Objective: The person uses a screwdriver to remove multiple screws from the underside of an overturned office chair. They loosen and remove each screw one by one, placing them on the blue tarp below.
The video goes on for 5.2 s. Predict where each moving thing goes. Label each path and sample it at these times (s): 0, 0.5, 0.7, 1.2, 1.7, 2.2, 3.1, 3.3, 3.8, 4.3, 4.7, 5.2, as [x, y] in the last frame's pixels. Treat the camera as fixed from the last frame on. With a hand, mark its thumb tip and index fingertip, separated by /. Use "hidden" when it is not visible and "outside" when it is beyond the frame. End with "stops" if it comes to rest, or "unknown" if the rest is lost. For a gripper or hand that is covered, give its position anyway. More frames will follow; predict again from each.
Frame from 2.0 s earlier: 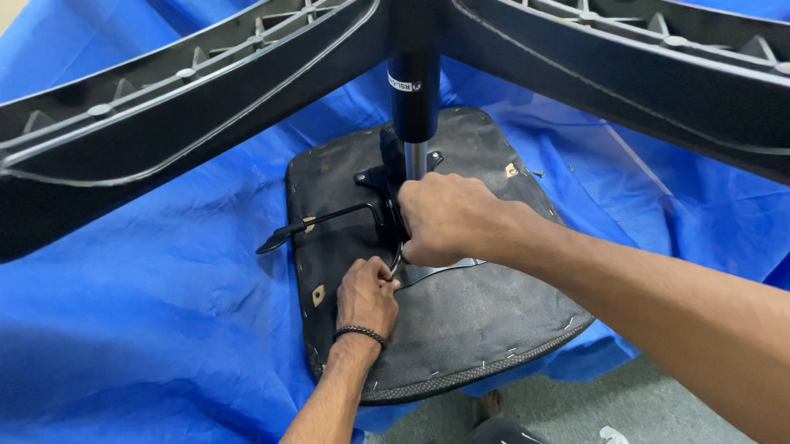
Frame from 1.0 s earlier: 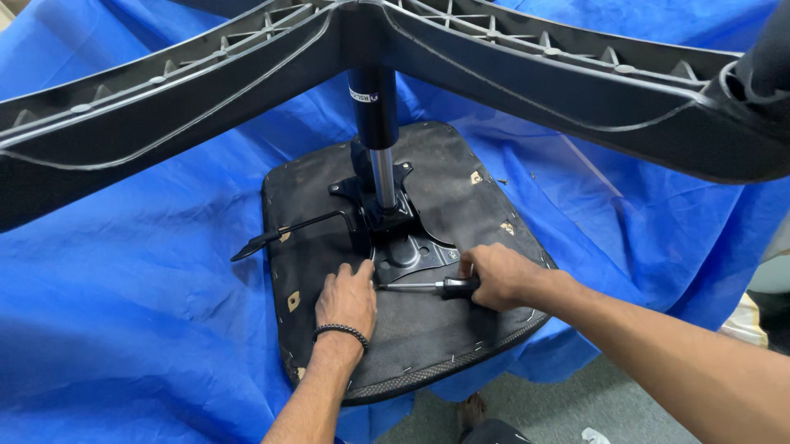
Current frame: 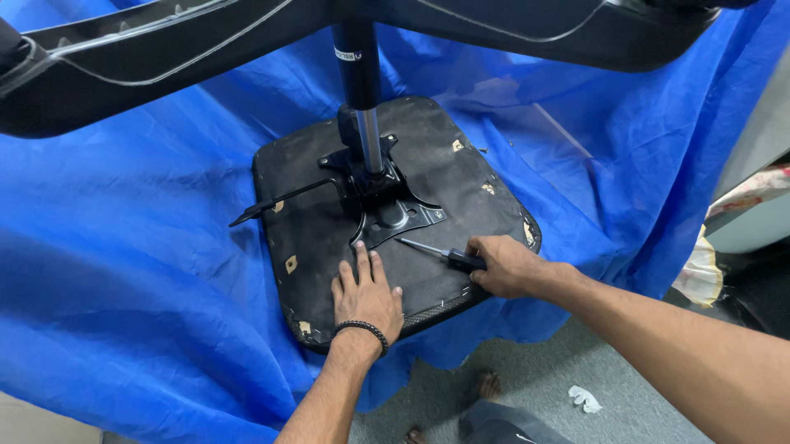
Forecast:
black-handled screwdriver: [451, 257] [474, 259] [502, 246] [566, 193] [542, 184] [519, 202] [524, 185] [534, 177] [572, 167] [598, 184] [588, 199] [516, 225]
small metal screw: hidden hidden hidden hidden hidden hidden hidden hidden [554, 193] [576, 213] [556, 223] [471, 238]
left hand: [396, 292]/[369, 253] [421, 294]/[392, 261] [461, 280]/[437, 250] [562, 227]/[542, 205] [544, 206]/[534, 193] [521, 211]/[511, 201] [524, 200]/[516, 197] [538, 199]/[525, 187] [565, 196]/[553, 191] [591, 217]/[571, 207] [560, 226]/[553, 220] [473, 242]/[466, 239]
right hand: [476, 277]/[472, 259] [497, 277]/[496, 271] [526, 262]/[525, 264] [564, 207]/[571, 216] [537, 191]/[532, 192] [519, 213]/[520, 205] [518, 194]/[526, 198] [525, 192]/[530, 194] [557, 183]/[562, 188] [585, 198]/[591, 209] [580, 209]/[577, 220] [524, 249]/[508, 243]

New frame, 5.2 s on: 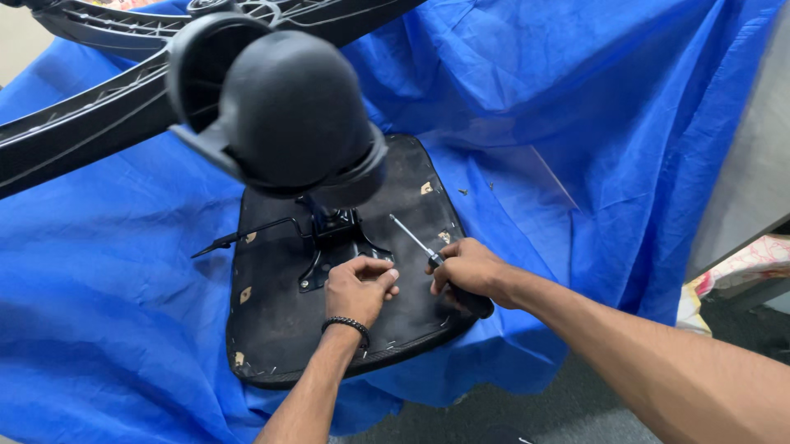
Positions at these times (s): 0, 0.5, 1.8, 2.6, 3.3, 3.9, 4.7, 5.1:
black-handled screwdriver: [436, 260] [363, 299] [268, 333] [236, 339] [228, 340] [222, 340] [196, 342] [188, 334]
small metal screw: [394, 268] [306, 299] [252, 348] stops
left hand: [393, 273]/[391, 268] [309, 301]/[306, 293] [249, 354]/[253, 340] [249, 355]/[250, 345] [256, 355]/[257, 339] [260, 357]/[257, 344] [262, 355]/[259, 343] [259, 350]/[253, 341]
right hand: [437, 285]/[430, 277] [364, 319]/[371, 302] [274, 341]/[283, 322] [253, 342]/[251, 323] [248, 343]/[239, 329] [232, 341]/[237, 328] [200, 344]/[206, 322] [182, 341]/[208, 301]

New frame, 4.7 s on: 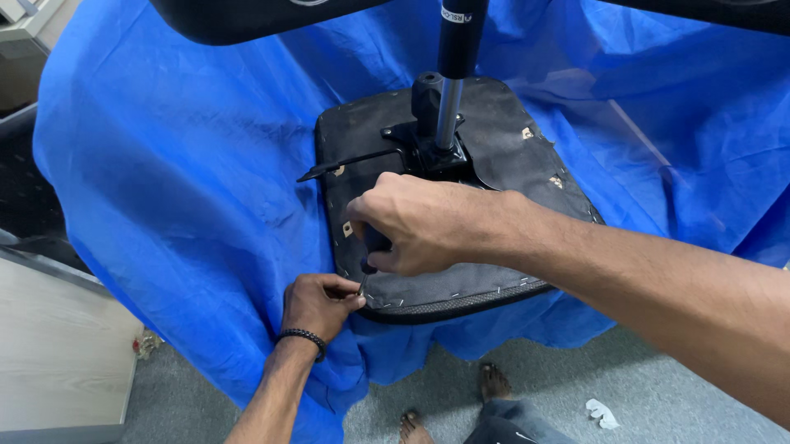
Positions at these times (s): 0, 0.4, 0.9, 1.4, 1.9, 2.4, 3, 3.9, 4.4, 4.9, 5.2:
black-handled screwdriver: [372, 260] [360, 251] [355, 247] [350, 237] [350, 243] [348, 237] [345, 231] [350, 221] [346, 224] [356, 220] [361, 224]
left hand: [363, 299]/[358, 287] [367, 292]/[357, 283] [368, 293]/[358, 284] [366, 280]/[363, 275] [363, 281]/[357, 277] [359, 283]/[352, 280] [361, 289]/[350, 289] [359, 286]/[349, 276] [355, 293]/[350, 285] [364, 292]/[355, 279] [362, 292]/[351, 282]
right hand: [382, 261]/[377, 239] [359, 257]/[379, 216] [342, 266]/[351, 226] [327, 247]/[334, 208] [361, 242]/[327, 208] [353, 250]/[326, 215] [330, 255]/[363, 222] [352, 237]/[350, 210] [364, 238]/[325, 208] [336, 243]/[362, 201] [334, 244]/[352, 213]

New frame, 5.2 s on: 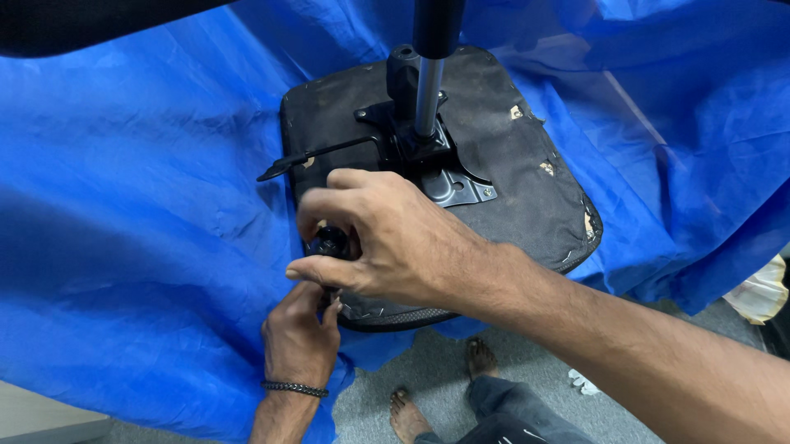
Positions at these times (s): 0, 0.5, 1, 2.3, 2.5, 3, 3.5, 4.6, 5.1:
left hand: [339, 303]/[326, 293] [345, 294]/[328, 278] [330, 293]/[324, 283] [336, 290]/[333, 286] [332, 290]/[331, 282] [339, 292]/[335, 285] [341, 291]/[329, 286] [330, 283]/[323, 264] [342, 281]/[333, 273]
right hand: [294, 281]/[317, 236] [319, 280]/[322, 240] [352, 280]/[310, 261] [309, 279]/[339, 231] [352, 276]/[299, 236] [317, 283]/[332, 230] [313, 284]/[322, 240] [342, 262]/[294, 221] [316, 280]/[350, 230]

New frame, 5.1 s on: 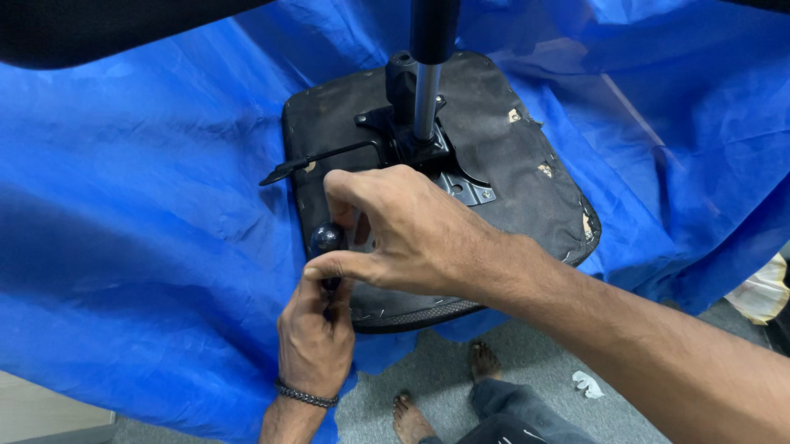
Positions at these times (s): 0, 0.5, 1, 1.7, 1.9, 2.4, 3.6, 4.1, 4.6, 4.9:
black-handled screwdriver: [327, 248] [324, 262] [326, 261] [326, 268] [332, 262] [330, 260] [326, 257] [327, 256] [329, 248] [326, 255]
left hand: [345, 280]/[336, 273] [345, 288]/[316, 274] [352, 280]/[337, 256] [347, 293]/[337, 278] [341, 293]/[337, 282] [351, 288]/[335, 278] [348, 284]/[312, 263] [350, 269]/[336, 255] [340, 283]/[330, 258] [347, 271]/[324, 261]
right hand: [318, 278]/[351, 229] [321, 291]/[338, 243] [334, 272]/[321, 243] [322, 299]/[322, 255] [315, 299]/[323, 242] [314, 292]/[333, 246] [322, 278]/[345, 238] [347, 258]/[316, 229] [332, 264]/[313, 223] [322, 271]/[319, 233]

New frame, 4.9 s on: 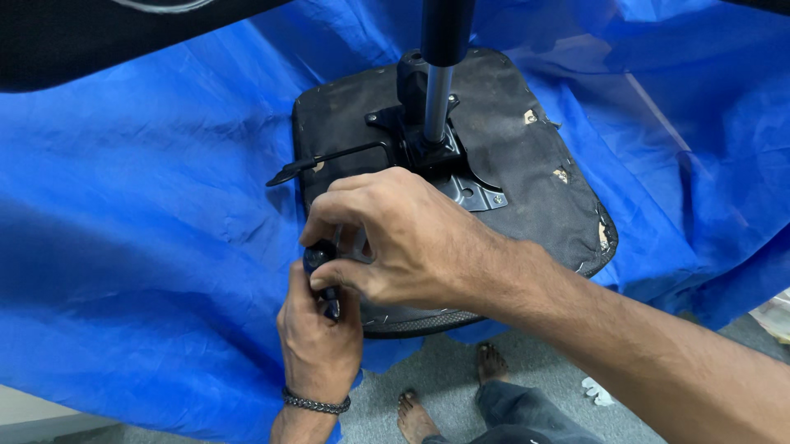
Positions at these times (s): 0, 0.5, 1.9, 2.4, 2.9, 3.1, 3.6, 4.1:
black-handled screwdriver: [322, 269] [317, 273] [321, 269] [326, 269] [325, 267] [338, 297] [341, 278] [331, 290]
left hand: [348, 278]/[324, 267] [341, 273]/[318, 256] [348, 280]/[330, 284] [347, 278]/[341, 282] [351, 288]/[342, 290] [350, 295]/[351, 270] [341, 306]/[329, 298] [334, 306]/[327, 307]
right hand: [317, 286]/[315, 246] [323, 282]/[297, 247] [314, 280]/[326, 240] [326, 281]/[313, 244] [307, 291]/[339, 253] [354, 308]/[354, 268] [344, 293]/[374, 269] [336, 298]/[359, 273]

